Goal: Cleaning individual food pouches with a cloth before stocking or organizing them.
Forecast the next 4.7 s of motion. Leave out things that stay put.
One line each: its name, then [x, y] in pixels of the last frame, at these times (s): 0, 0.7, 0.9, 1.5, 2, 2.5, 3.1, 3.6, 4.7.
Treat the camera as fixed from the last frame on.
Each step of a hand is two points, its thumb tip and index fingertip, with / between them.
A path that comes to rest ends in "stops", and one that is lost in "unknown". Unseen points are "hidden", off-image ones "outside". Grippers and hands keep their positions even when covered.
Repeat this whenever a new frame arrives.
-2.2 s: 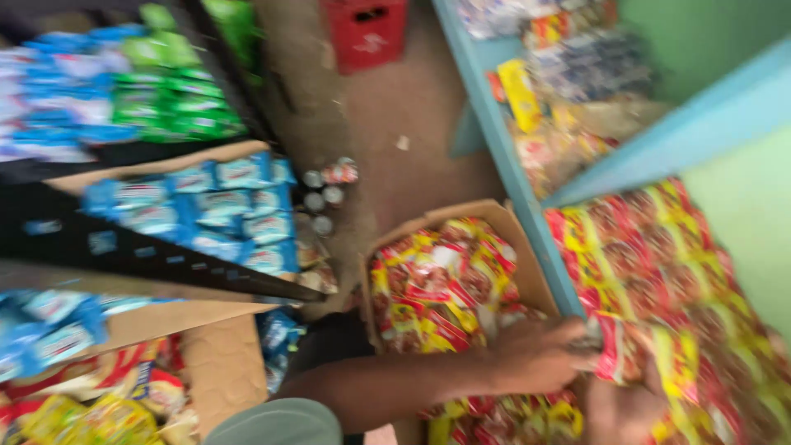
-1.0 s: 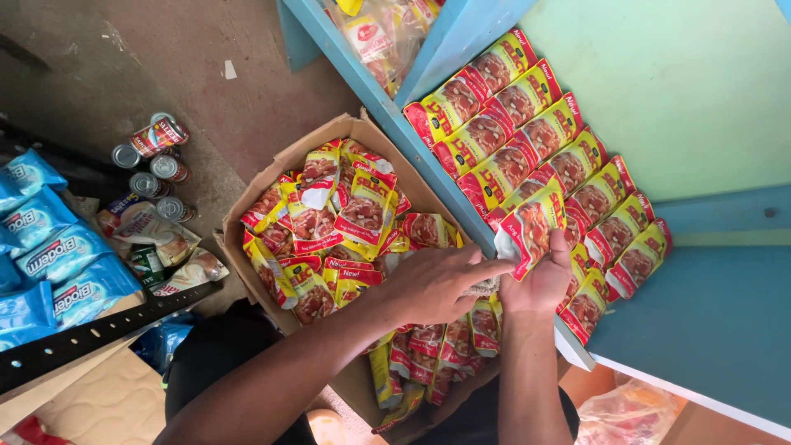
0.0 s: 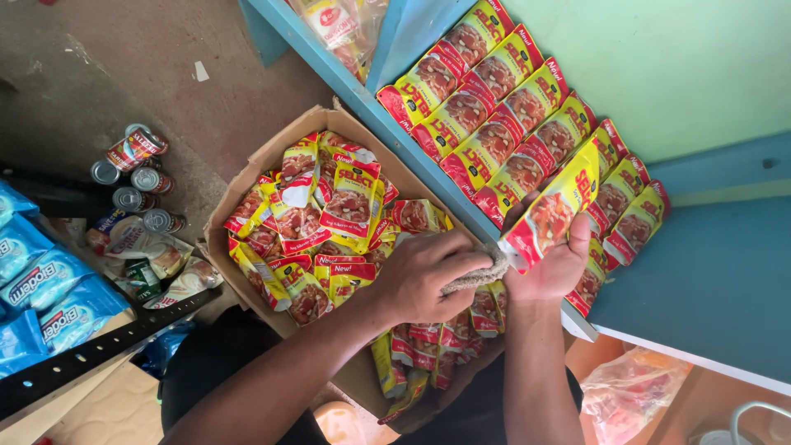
yellow and red soy sauce pouch: [552, 213] [523, 205] [522, 201] [506, 212] [530, 210] [512, 208] [523, 209] [547, 211] [525, 198]
beige cleaning cloth: [477, 274] [470, 257] [454, 270] [464, 259] [468, 261] [467, 267] [378, 270] [457, 249] [449, 231]
left hand: [470, 288]/[488, 261] [470, 269]/[484, 248] [466, 255]/[469, 235] [463, 277]/[478, 261] [475, 270]/[481, 248] [470, 287]/[481, 261] [431, 274]/[435, 267] [449, 270]/[459, 244] [448, 246]/[462, 209]
right hand: [585, 218]/[562, 188] [549, 211]/[530, 183] [545, 208]/[526, 182] [528, 211]/[508, 189] [559, 215]/[539, 189] [526, 214]/[501, 197] [548, 211]/[530, 187] [578, 213]/[565, 187] [567, 212]/[540, 172]

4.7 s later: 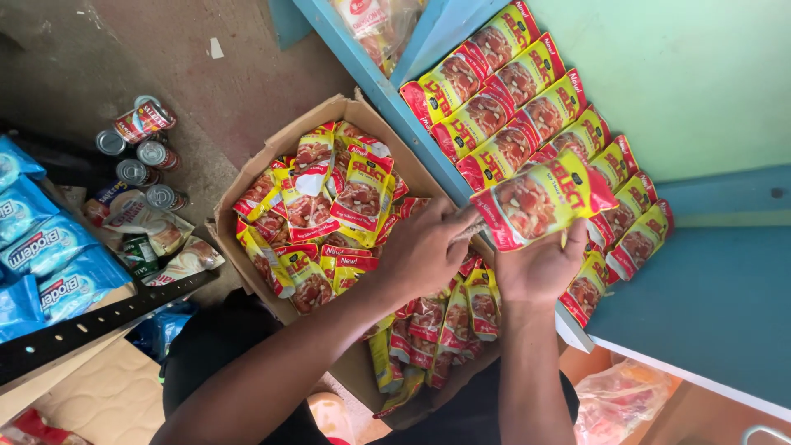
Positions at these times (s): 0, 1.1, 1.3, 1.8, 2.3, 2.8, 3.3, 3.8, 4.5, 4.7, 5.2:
yellow and red soy sauce pouch: [541, 201] [540, 222] [540, 226] [537, 222] [530, 221] [547, 229] [535, 228] [523, 223] [536, 222] stops
beige cleaning cloth: [465, 227] [383, 245] [414, 236] [397, 249] [467, 250] [449, 249] [466, 270] [450, 296] [452, 250] [446, 241] [476, 249]
left hand: [462, 242]/[480, 207] [466, 253]/[465, 235] [472, 259]/[485, 239] [465, 258]/[481, 234] [463, 268]/[484, 243] [458, 210]/[475, 182] [476, 254]/[500, 229] [481, 273]/[502, 259] [464, 207]/[484, 191] [456, 192]/[465, 178] [486, 252]/[493, 228]
right hand: [582, 219]/[559, 177] [532, 219]/[524, 204] [540, 224]/[531, 205] [534, 226]/[534, 202] [534, 227]/[523, 197] [582, 229]/[556, 198] [572, 225]/[535, 195] [548, 226]/[522, 192] [574, 223]/[541, 186] [582, 221]/[551, 181] [576, 223]/[540, 180]

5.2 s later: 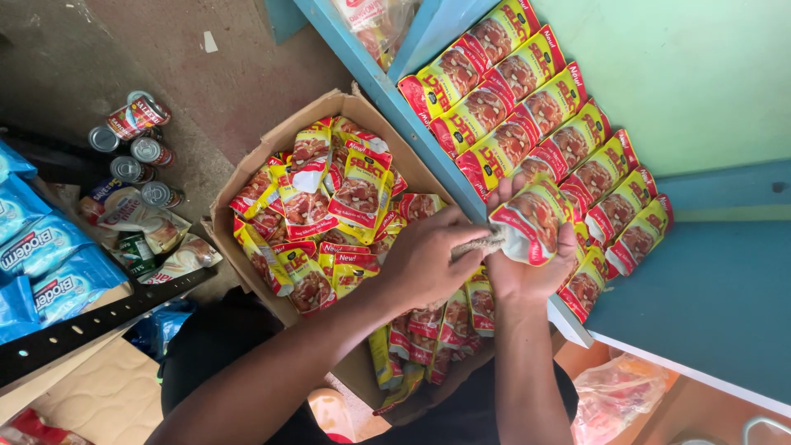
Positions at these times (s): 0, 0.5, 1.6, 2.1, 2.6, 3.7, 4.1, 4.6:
yellow and red soy sauce pouch: [533, 220] [521, 224] [557, 230] [565, 238] [562, 237] [561, 235] [555, 214] [483, 216]
beige cleaning cloth: [472, 251] [461, 273] [448, 256] [457, 258] [475, 277] [469, 287] [458, 258] hidden
left hand: [482, 255]/[489, 230] [481, 254]/[495, 231] [463, 216]/[468, 208] [473, 228]/[475, 210] [492, 272]/[501, 250] [484, 278]/[505, 259] [453, 267]/[465, 254] [483, 235]/[485, 218]
right hand: [572, 224]/[537, 181] [553, 222]/[527, 184] [570, 218]/[544, 190] [573, 223]/[552, 197] [578, 228]/[546, 195] [579, 238]/[551, 207] [569, 219]/[560, 199] [495, 225]/[499, 199]

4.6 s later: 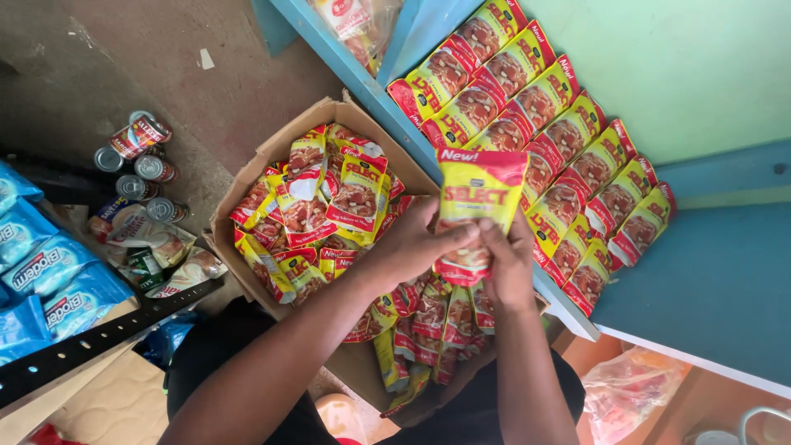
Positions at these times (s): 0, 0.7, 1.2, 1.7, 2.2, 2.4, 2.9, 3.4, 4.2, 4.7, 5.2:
yellow and red soy sauce pouch: [476, 213] [456, 183] [434, 180] [499, 203] [510, 215] [516, 223] [564, 249] [546, 240] [549, 241] [596, 251] [596, 251]
beige cleaning cloth: hidden hidden [419, 264] [419, 264] [419, 264] [419, 264] [419, 264] [419, 264] [419, 264] [438, 258] [449, 267]
left hand: [475, 232]/[479, 215] [451, 200]/[450, 172] [410, 162]/[422, 166] [455, 205]/[460, 202] [472, 227]/[474, 218] [479, 239]/[478, 237] [526, 273]/[522, 280] [521, 261]/[518, 264] [525, 289]/[514, 265] [437, 238]/[428, 221] [450, 251]/[447, 238]
right hand: [489, 222]/[493, 194] [450, 245]/[451, 216] [471, 223]/[481, 193] [563, 199]/[548, 185] [580, 203]/[574, 193] [581, 207]/[589, 200] [609, 222]/[635, 203] [592, 225]/[594, 215] [532, 247]/[554, 212] [535, 257]/[561, 200] [510, 250]/[521, 196]

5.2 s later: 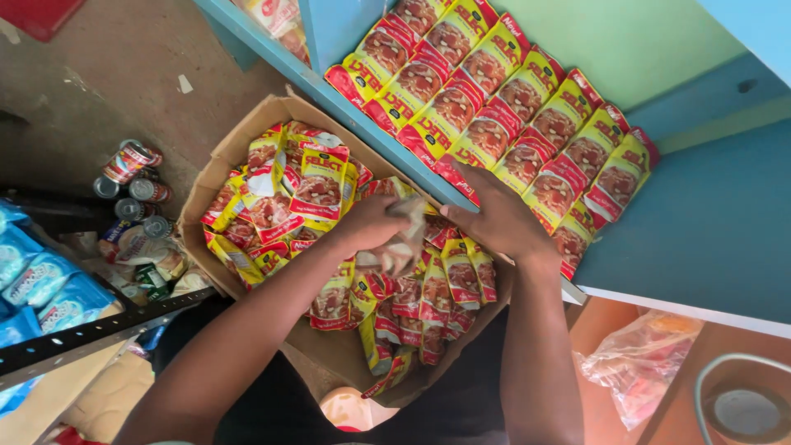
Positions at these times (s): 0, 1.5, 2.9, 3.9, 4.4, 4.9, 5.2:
beige cleaning cloth: [395, 239] [409, 198] [355, 164] [364, 181] [372, 199] stops
left hand: [407, 225]/[409, 214] [417, 210]/[424, 185] [386, 165]/[380, 151] [395, 169]/[382, 157] [416, 195]/[404, 172] [416, 197]/[400, 167] [416, 197]/[400, 167]
right hand: [442, 212]/[450, 158] [592, 155]/[518, 132] [547, 153]/[445, 125] [525, 162]/[440, 129] [423, 207]/[422, 195] stops

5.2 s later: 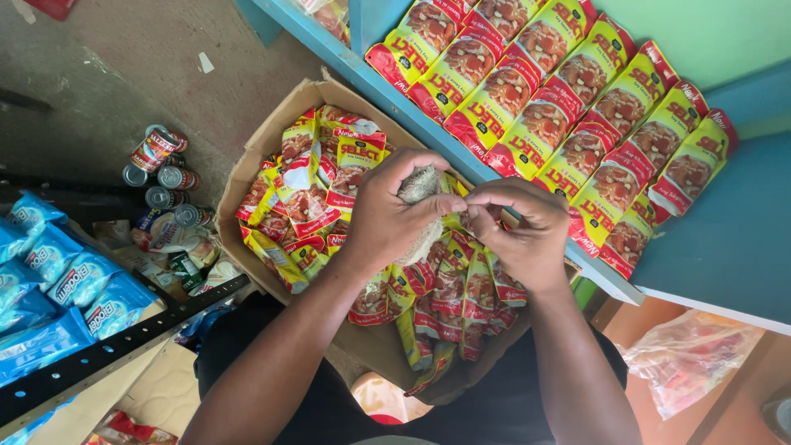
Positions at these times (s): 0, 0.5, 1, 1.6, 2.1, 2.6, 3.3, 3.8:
beige cleaning cloth: [420, 214] [424, 213] [425, 215] [423, 213] [417, 189] [416, 191] [413, 185] [410, 202]
left hand: [463, 204]/[445, 169] [468, 209]/[448, 170] [467, 209]/[450, 173] [459, 202]/[445, 168] [461, 205]/[444, 160] [462, 209]/[450, 168] [462, 199]/[449, 171] [434, 172]/[422, 144]
right hand: [472, 207]/[474, 197] [475, 206]/[476, 204] [474, 209]/[476, 203] [483, 206]/[481, 199] [469, 211]/[468, 204] [472, 213]/[471, 203] [484, 198]/[478, 194] [443, 218]/[444, 186]

